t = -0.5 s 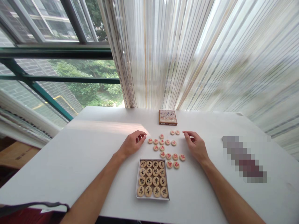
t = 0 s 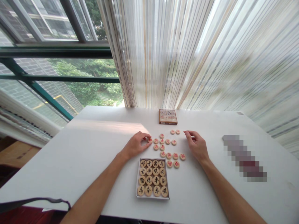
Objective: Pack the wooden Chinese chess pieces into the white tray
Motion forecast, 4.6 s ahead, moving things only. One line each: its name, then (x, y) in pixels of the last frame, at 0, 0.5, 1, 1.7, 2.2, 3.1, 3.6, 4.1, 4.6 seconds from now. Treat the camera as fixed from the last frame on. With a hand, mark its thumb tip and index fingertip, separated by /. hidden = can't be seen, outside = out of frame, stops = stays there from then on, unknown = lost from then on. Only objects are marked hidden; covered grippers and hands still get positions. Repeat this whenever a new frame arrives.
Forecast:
round wooden chess piece with red 帅 character: (150, 140) (156, 144) (161, 151) (162, 151) (162, 152) (162, 152) (161, 154) (161, 154) (162, 152)
left hand: (151, 143)/(151, 139) (157, 150)/(158, 141) (161, 159)/(161, 151) (161, 155)/(163, 150) (159, 156)/(160, 150) (161, 158)/(163, 150) (162, 157)/(163, 153) (160, 152)/(163, 151) (160, 155)/(163, 149)
right hand: (186, 132)/(184, 132) (176, 145)/(173, 142) (167, 157)/(164, 152) (166, 156)/(162, 151) (166, 157)/(163, 150) (165, 158)/(163, 152) (164, 159)/(162, 154) (164, 159)/(162, 153) (165, 157)/(164, 152)

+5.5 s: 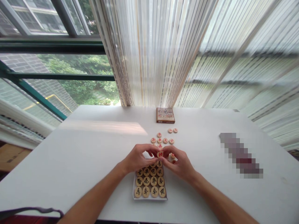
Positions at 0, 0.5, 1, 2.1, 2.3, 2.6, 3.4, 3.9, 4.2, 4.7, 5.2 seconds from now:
round wooden chess piece with red 帅 character: (160, 154) (160, 156) (160, 155) (161, 151) (161, 151) (160, 152) (158, 153) (154, 152) (152, 151) (146, 150) (144, 154)
left hand: (159, 160)/(161, 151) (158, 160)/(163, 156) (159, 160)/(161, 153) (159, 156)/(162, 147) (160, 157)/(162, 148) (160, 157)/(161, 149) (161, 160)/(158, 153) (159, 155)/(158, 153) (154, 152)/(155, 150) (148, 154)/(149, 151) (147, 160)/(146, 157)

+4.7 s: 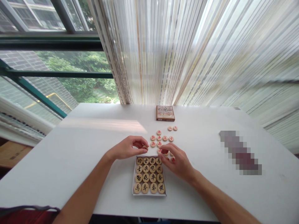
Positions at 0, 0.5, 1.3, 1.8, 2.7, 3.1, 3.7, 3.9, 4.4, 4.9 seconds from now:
round wooden chess piece with red 帅 character: (145, 147) (143, 152) (140, 158) (140, 159) stops
round wooden chess piece with red 士 character: (171, 139) (171, 139) (171, 139) (171, 139) (170, 138) (171, 138) (171, 137) (167, 139) (159, 149) (158, 149)
left hand: (147, 151)/(148, 148) (146, 157)/(145, 155) (146, 162)/(144, 158) (145, 163)/(142, 158) (143, 163)/(143, 157) (143, 159)/(143, 157) (150, 145)/(148, 147) (153, 145)/(152, 146) (157, 151)/(157, 147) (157, 150)/(157, 147)
right hand: (161, 155)/(160, 151) (161, 156)/(159, 152) (161, 155)/(158, 153) (170, 144)/(166, 143) (172, 139)/(171, 136) (171, 140)/(171, 138) (172, 140)/(171, 135) (168, 144)/(167, 139) (161, 154)/(159, 147) (160, 153)/(159, 148)

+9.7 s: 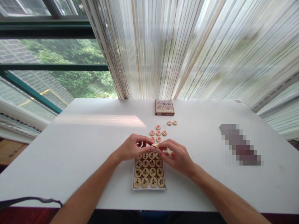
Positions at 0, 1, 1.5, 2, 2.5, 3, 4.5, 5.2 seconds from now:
round wooden chess piece with red 士 character: (155, 146) (156, 148) (155, 146) (148, 143) (147, 148) (146, 153) (145, 154) (145, 156)
left hand: (155, 149)/(155, 146) (154, 149)/(155, 145) (156, 152)/(154, 145) (151, 147)/(151, 142) (151, 155)/(150, 151) (151, 155)/(149, 152) (150, 156)/(147, 151) (143, 163)/(147, 152)
right hand: (160, 151)/(158, 148) (159, 153)/(158, 146) (159, 152)/(157, 145) (159, 153)/(156, 146) (160, 151)/(157, 146) (160, 150)/(157, 146) (174, 132)/(173, 131) (173, 145)/(172, 141)

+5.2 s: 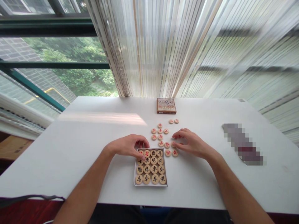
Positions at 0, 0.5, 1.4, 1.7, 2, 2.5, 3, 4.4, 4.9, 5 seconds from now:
round wooden chess piece with red 相 character: (174, 144) (175, 137) (170, 136) (172, 136) (173, 134) (160, 143) stops
left hand: (145, 160)/(148, 150) (151, 148)/(150, 146) (154, 140)/(153, 141) (154, 140)/(153, 141) (154, 140)/(153, 141) (156, 143)/(156, 141) (158, 145)/(159, 143) (158, 148)/(161, 141) stops
right hand: (174, 143)/(173, 139) (175, 139)/(174, 136) (173, 138)/(171, 136) (171, 138)/(170, 137) (173, 136)/(172, 132) (162, 148)/(166, 147) (161, 149)/(162, 149) stops

